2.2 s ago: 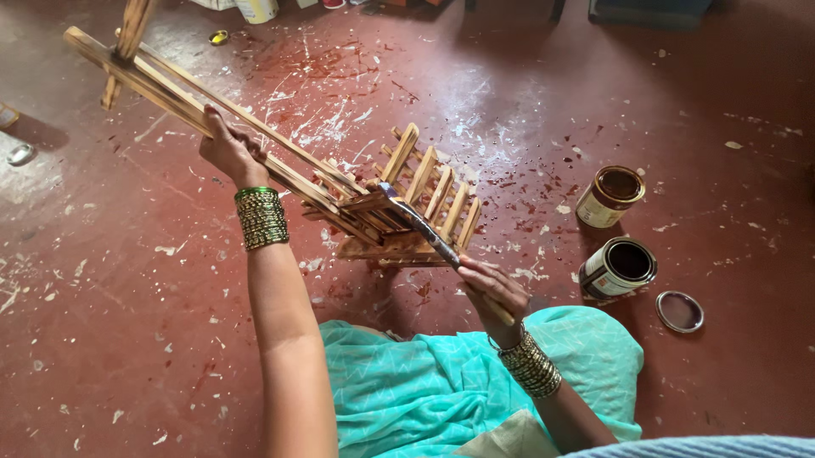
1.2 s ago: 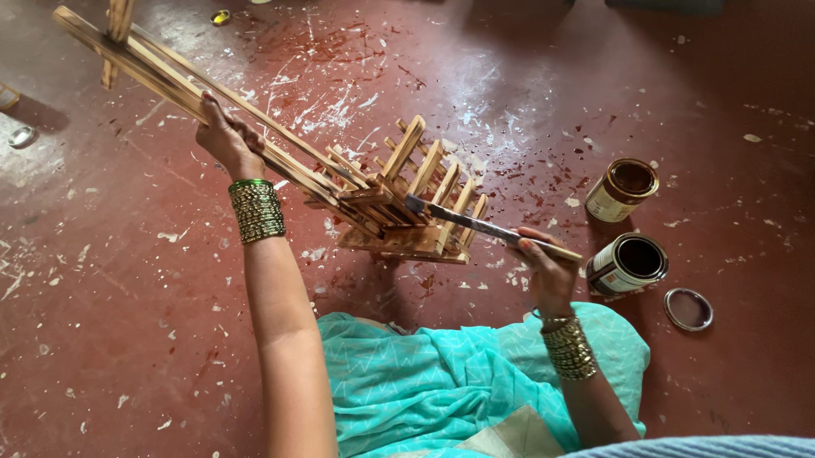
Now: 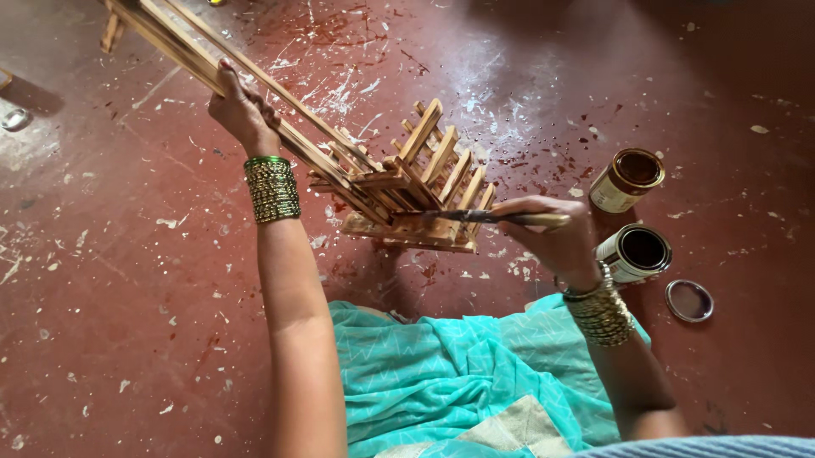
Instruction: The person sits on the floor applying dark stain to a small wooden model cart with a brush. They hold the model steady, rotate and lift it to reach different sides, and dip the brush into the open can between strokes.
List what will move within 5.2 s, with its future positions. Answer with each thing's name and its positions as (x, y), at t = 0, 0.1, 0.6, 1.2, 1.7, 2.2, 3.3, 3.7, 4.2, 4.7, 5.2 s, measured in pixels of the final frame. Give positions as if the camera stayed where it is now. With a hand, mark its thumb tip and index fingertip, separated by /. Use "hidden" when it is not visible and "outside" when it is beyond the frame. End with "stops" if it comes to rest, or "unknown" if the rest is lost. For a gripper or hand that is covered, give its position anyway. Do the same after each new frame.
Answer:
unstained wooden model cart with long shafts: (379, 188) (380, 189) (383, 190) (392, 183) (390, 184) (378, 188) (366, 173) (368, 165) (385, 177) (378, 183) (370, 200)
long-handled paintbrush: (494, 218) (484, 221) (466, 237) (462, 216) (518, 218) (542, 219) (665, 275) (705, 285) (714, 286) (662, 254) (525, 221)
left hand: (221, 62)/(247, 94) (222, 61)/(248, 97) (230, 57)/(253, 94) (261, 40)/(279, 71) (252, 45)/(272, 75) (219, 63)/(246, 91) (201, 94)/(214, 108) (203, 88)/(219, 104) (219, 136)/(243, 153) (215, 164)/(240, 179) (215, 214)/(240, 224)
right hand: (501, 223)/(500, 208) (490, 229)/(489, 214) (471, 250)/(463, 243) (469, 218)/(472, 209) (527, 207)/(531, 201) (569, 215)/(569, 207) (663, 282)/(676, 274) (702, 285)/(713, 280) (751, 309)/(753, 308) (691, 275)/(695, 270) (541, 241)/(548, 228)

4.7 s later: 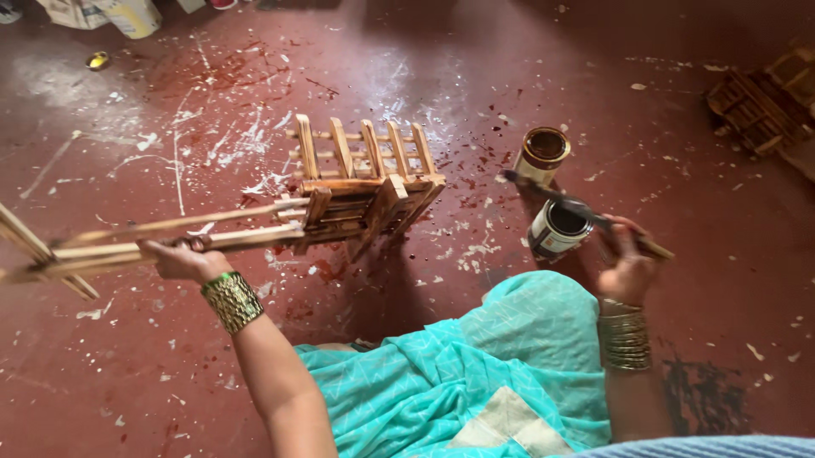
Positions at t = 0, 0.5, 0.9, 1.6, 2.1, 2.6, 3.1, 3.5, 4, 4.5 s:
unstained wooden model cart with long shafts: (316, 212) (312, 231) (314, 233) (311, 234) (308, 238) (303, 242) stops
long-handled paintbrush: (588, 215) (461, 217) (452, 229) (454, 242) (480, 211) (448, 179) (488, 166) (478, 164) (489, 166) (433, 239)
left hand: (132, 236)/(165, 244) (146, 288)/(178, 291) (152, 290)/(186, 295) (153, 294)/(186, 300) (150, 302)/(182, 303) (146, 306)/(176, 306) stops
right hand: (616, 228)/(619, 223) (480, 232)/(482, 218) (472, 245)/(472, 232) (477, 259)/(476, 244) (506, 224)/(508, 213) (468, 167)/(467, 164) (509, 158)/(509, 152) (497, 153)/(497, 148) (506, 157)/(508, 151) (444, 277)/(434, 263)

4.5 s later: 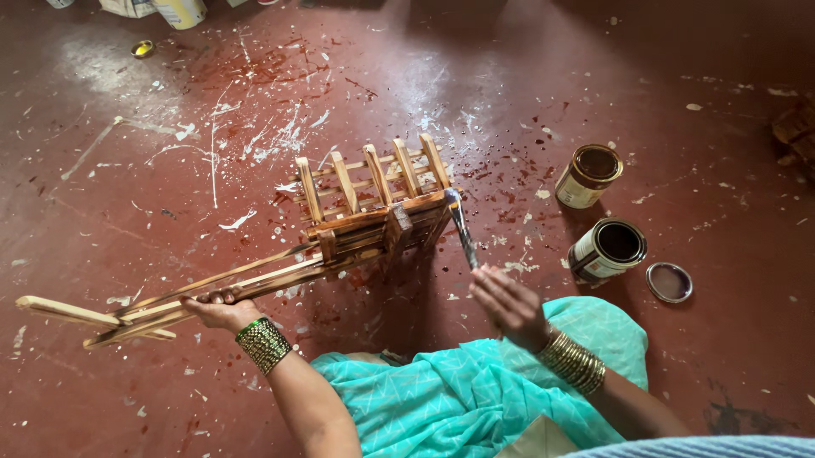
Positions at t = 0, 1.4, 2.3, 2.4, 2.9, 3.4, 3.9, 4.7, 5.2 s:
unstained wooden model cart with long shafts: (327, 243) (337, 239) (338, 238) (339, 238) (356, 229) (363, 224) (365, 223) (363, 226) (352, 233)
long-handled paintbrush: (471, 254) (449, 276) (441, 285) (439, 280) (443, 273) (459, 260) (430, 275) (439, 273) (478, 248)
left hand: (168, 297)/(201, 300) (178, 293)/(210, 297) (181, 291)/(211, 297) (181, 292)/(211, 296) (189, 279)/(206, 275) (194, 275)/(212, 272) (199, 280)/(210, 271) (195, 281)/(219, 284) (189, 288)/(217, 292)
right hand: (480, 294)/(472, 280) (459, 319)/(450, 304) (458, 317)/(446, 306) (455, 310)/(443, 299) (461, 301)/(447, 291) (464, 286)/(455, 278) (430, 311)/(420, 297) (446, 302)/(432, 288) (481, 268)/(479, 261)

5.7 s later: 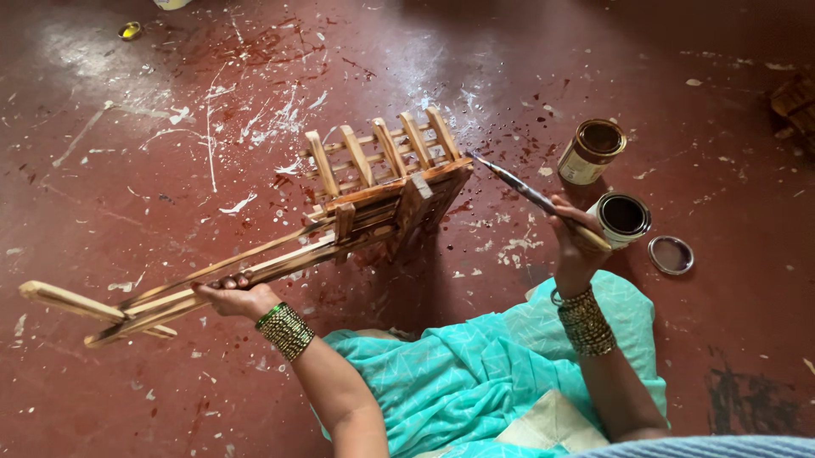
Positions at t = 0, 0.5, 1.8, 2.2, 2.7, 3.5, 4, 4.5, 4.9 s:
unstained wooden model cart with long shafts: (344, 221) (339, 225) (301, 236) (294, 231) (286, 229) (283, 232) (284, 231) (295, 235) (320, 223)
long-handled paintbrush: (536, 198) (542, 207) (517, 213) (510, 208) (476, 172) (475, 216) (479, 222) (483, 228) (539, 201)
left hand: (187, 283)/(213, 285) (184, 284)/(207, 286) (193, 297)/(198, 296) (182, 290)/(198, 294) (181, 284)/(196, 289) (176, 284)/(189, 294) (178, 285)/(190, 291) (185, 288)/(198, 299) (198, 264)/(213, 260)
right hand: (551, 218)/(558, 208) (563, 228)/(570, 219) (551, 223)/(548, 216) (548, 220)/(544, 213) (516, 189)/(512, 181) (503, 213)/(498, 207) (502, 216)/(500, 212) (501, 215)/(502, 210) (567, 203)/(569, 196)

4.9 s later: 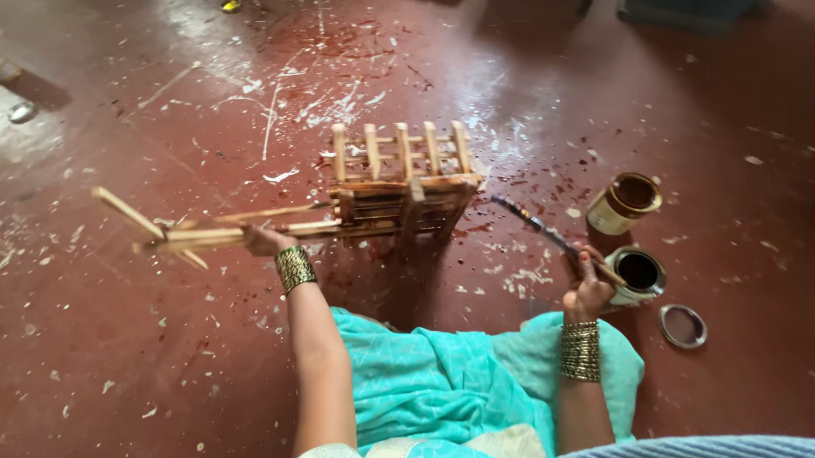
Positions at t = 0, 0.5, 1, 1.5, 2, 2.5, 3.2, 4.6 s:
unstained wooden model cart with long shafts: (346, 211) (396, 202) (406, 198) (421, 201) (421, 202) (399, 209) (408, 209) (432, 209)
long-handled paintbrush: (558, 239) (545, 283) (540, 310) (542, 256) (539, 255) (536, 239) (544, 270) (534, 208)
left hand: (229, 220)/(244, 220) (260, 164)/(267, 168) (267, 150)/(266, 153) (303, 143)/(299, 140) (307, 140)/(307, 137) (370, 85)/(357, 77) (406, 87)/(392, 77) (477, 118)/(462, 98)
right hand: (586, 248)/(589, 242) (555, 312)/(570, 302) (545, 340)/(558, 331) (582, 279)/(581, 266) (582, 275)/(578, 265) (552, 261)/(558, 246) (556, 285)/(558, 270) (564, 213)/(565, 198)

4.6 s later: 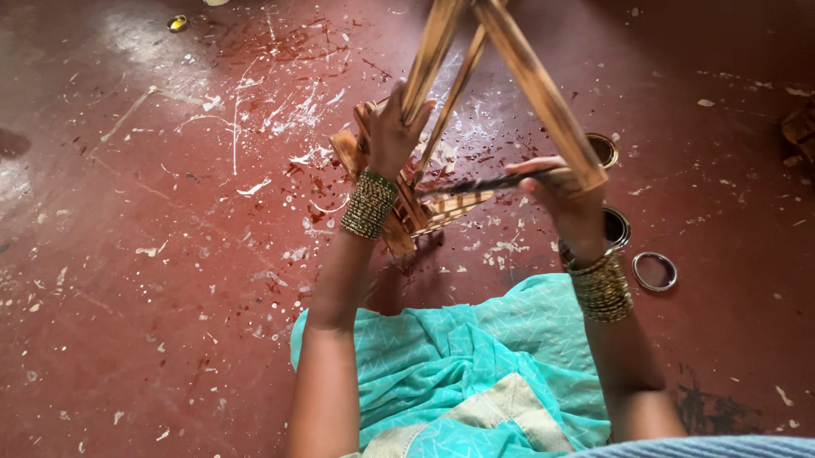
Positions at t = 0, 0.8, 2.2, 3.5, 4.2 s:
unstained wooden model cart with long shafts: (405, 197) (413, 183) (399, 185) (391, 188) (360, 179)
long-handled paintbrush: (497, 182) (469, 212) (465, 221) (484, 236) (583, 214)
left hand: (433, 103)/(416, 86) (459, 93)/(441, 76) (431, 88)/(418, 82) (402, 109)/(394, 106) (301, 56)/(298, 35)
right hand: (524, 182)/(524, 168) (472, 228)/(475, 213) (475, 243)/(478, 230) (493, 253)/(498, 238) (584, 226)/(597, 216)

